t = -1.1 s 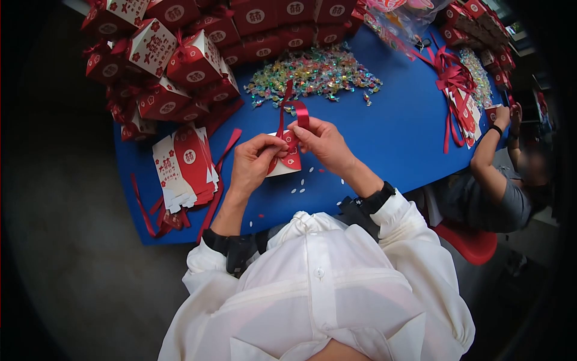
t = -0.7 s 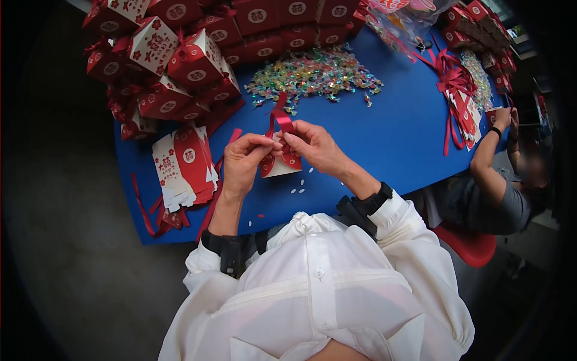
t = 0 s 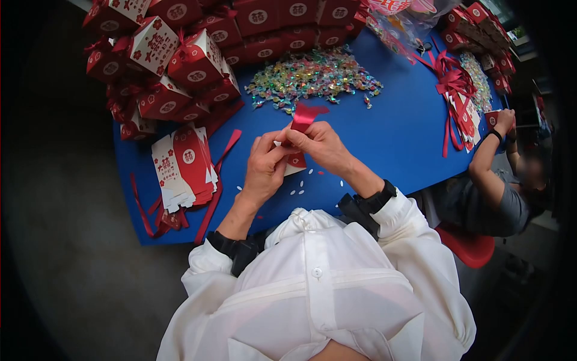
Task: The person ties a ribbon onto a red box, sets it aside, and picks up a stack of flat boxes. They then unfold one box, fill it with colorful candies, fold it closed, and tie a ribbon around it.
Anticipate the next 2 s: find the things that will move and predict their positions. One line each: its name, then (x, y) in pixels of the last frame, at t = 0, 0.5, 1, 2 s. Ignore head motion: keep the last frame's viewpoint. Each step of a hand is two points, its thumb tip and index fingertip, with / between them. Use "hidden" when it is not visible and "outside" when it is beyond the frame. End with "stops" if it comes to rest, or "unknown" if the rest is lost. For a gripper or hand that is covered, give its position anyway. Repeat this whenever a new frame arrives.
red satin ribbon: (300, 122) (304, 109) (293, 114) (287, 120)
right hand: (288, 133)/(282, 142) (290, 122)/(279, 121) (288, 136)/(278, 118) (302, 122)/(292, 135)

